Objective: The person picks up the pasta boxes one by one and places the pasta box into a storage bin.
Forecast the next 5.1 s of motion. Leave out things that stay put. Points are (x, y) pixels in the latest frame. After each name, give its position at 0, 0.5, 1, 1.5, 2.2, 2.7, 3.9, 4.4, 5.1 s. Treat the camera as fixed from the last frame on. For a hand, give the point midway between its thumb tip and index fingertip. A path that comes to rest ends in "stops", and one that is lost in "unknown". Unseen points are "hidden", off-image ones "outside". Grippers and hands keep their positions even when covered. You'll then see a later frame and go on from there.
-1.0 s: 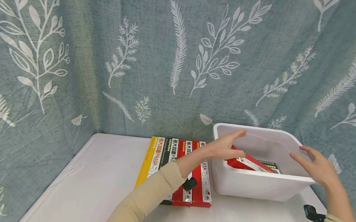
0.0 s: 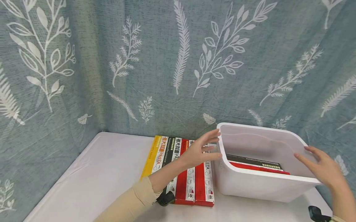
left hand: (211, 141) (180, 148) (164, 155) (150, 166) (142, 177) (143, 181) (145, 180) (143, 177) (139, 170)

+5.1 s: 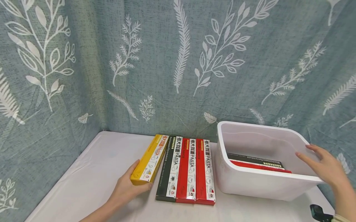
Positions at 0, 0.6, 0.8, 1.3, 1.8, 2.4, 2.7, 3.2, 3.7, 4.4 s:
yellow pasta box: (151, 158) (147, 156) (147, 154) (152, 146) (167, 138) (191, 131) (206, 129) (227, 131) (241, 140) (246, 146)
left hand: (139, 169) (134, 166) (132, 164) (135, 157) (146, 149) (167, 141) (180, 137) (200, 133) (218, 136) (231, 135)

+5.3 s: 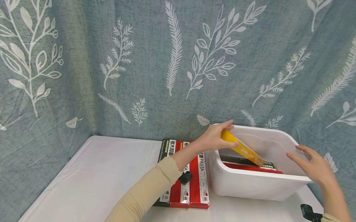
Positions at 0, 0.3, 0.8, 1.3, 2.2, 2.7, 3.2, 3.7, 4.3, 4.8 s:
yellow pasta box: (242, 148) (250, 159) stops
black pasta box: (167, 149) (167, 149) (167, 149) (167, 149) (167, 149) (167, 149) (164, 170) (165, 169) stops
left hand: (226, 131) (224, 126) (214, 129) (192, 136) (161, 159) (154, 174) (157, 181) (160, 181) (160, 181) (157, 182)

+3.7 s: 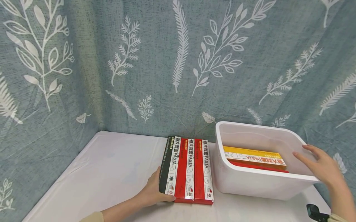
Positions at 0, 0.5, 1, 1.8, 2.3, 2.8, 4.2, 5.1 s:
black pasta box: (170, 165) (170, 164) (169, 164) (168, 164) (165, 160) (163, 160) (183, 144) (222, 140)
left hand: (165, 177) (165, 177) (162, 178) (162, 177) (154, 171) (149, 170) (162, 157) (195, 147)

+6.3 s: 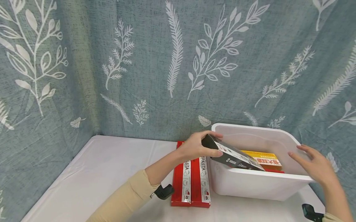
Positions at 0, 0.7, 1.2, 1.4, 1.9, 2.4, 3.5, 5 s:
black pasta box: (234, 155) (250, 158) (259, 167) stops
left hand: (214, 143) (233, 143) (233, 140) (226, 140) (200, 149) (184, 158) (174, 178) (181, 183)

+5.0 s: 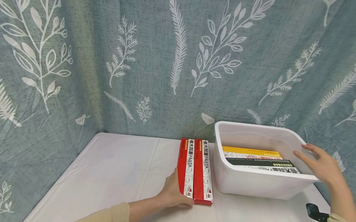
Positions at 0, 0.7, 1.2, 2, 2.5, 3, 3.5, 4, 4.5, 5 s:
red pasta box: (186, 167) (182, 163) (181, 161) (177, 160) (174, 159) (177, 152) (187, 147) (208, 148) (225, 139) (234, 137)
left hand: (184, 181) (174, 173) (170, 168) (164, 165) (159, 163) (156, 157) (160, 151) (177, 144) (196, 133) (212, 131)

